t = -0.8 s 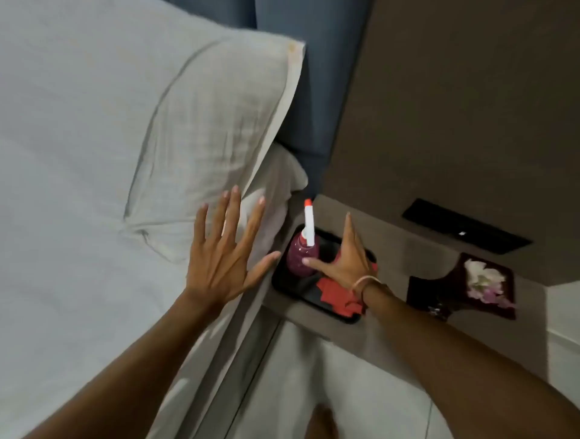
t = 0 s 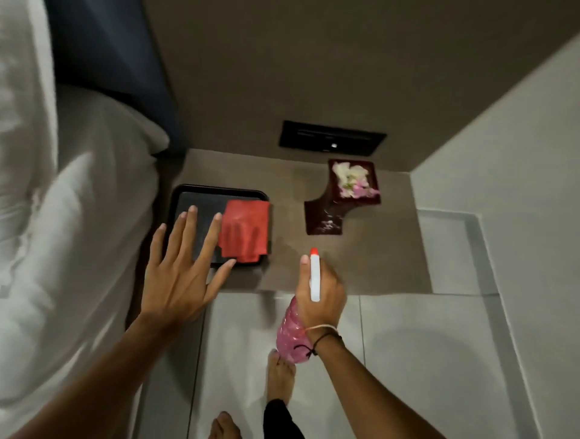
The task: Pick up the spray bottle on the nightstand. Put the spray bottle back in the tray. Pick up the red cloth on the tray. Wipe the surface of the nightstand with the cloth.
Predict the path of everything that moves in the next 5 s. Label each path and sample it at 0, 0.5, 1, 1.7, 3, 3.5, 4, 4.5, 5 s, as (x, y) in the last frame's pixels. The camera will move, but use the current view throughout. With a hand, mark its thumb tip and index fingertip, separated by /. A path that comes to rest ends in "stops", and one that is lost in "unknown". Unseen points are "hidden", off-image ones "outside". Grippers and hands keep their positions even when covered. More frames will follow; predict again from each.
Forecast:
pink spray bottle: (300, 321) (312, 318) (215, 224) (189, 218) stops
red cloth: (245, 230) (245, 230) (245, 230) (245, 230) (290, 262) (331, 292) (341, 266) (325, 231) (360, 223)
dark red vase with flowers: (340, 197) (340, 197) (340, 197) (340, 197) (340, 197) (340, 197) (340, 193) (340, 185) (336, 191)
left hand: (227, 259)/(211, 215) (232, 271)/(218, 227) (133, 248)/(97, 204) (158, 265)/(127, 245) (283, 255)/(283, 237) (374, 211)/(383, 164) (366, 183)/(381, 158) (365, 184)/(375, 162) (368, 178)/(382, 155)
right hand: (309, 256)/(305, 270) (321, 260)/(319, 273) (195, 175)/(215, 180) (198, 222)/(212, 187) (308, 252)/(291, 247) (351, 288)/(335, 277) (348, 260)/(351, 254) (305, 236)/(324, 215) (353, 227)/(374, 217)

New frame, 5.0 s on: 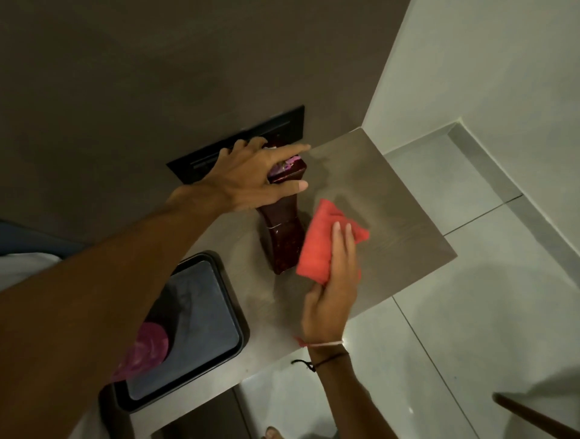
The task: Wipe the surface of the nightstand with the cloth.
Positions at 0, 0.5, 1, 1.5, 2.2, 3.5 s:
red cloth: (328, 241) (305, 273) (290, 239) (309, 238) (326, 298) (346, 318)
dark red vase with flowers: (282, 210) (282, 207) (279, 194) (280, 202) (281, 212) (294, 211)
left hand: (304, 186)/(308, 143) (304, 178)/(307, 140) (300, 176)/(301, 138) (301, 179)/(302, 139) (295, 176)/(296, 136) (322, 224)/(320, 163)
right hand: (319, 261)/(340, 229) (291, 293)/(287, 263) (267, 263)/(268, 224) (291, 250)/(303, 220) (321, 317)/(310, 288) (356, 305)/(338, 298)

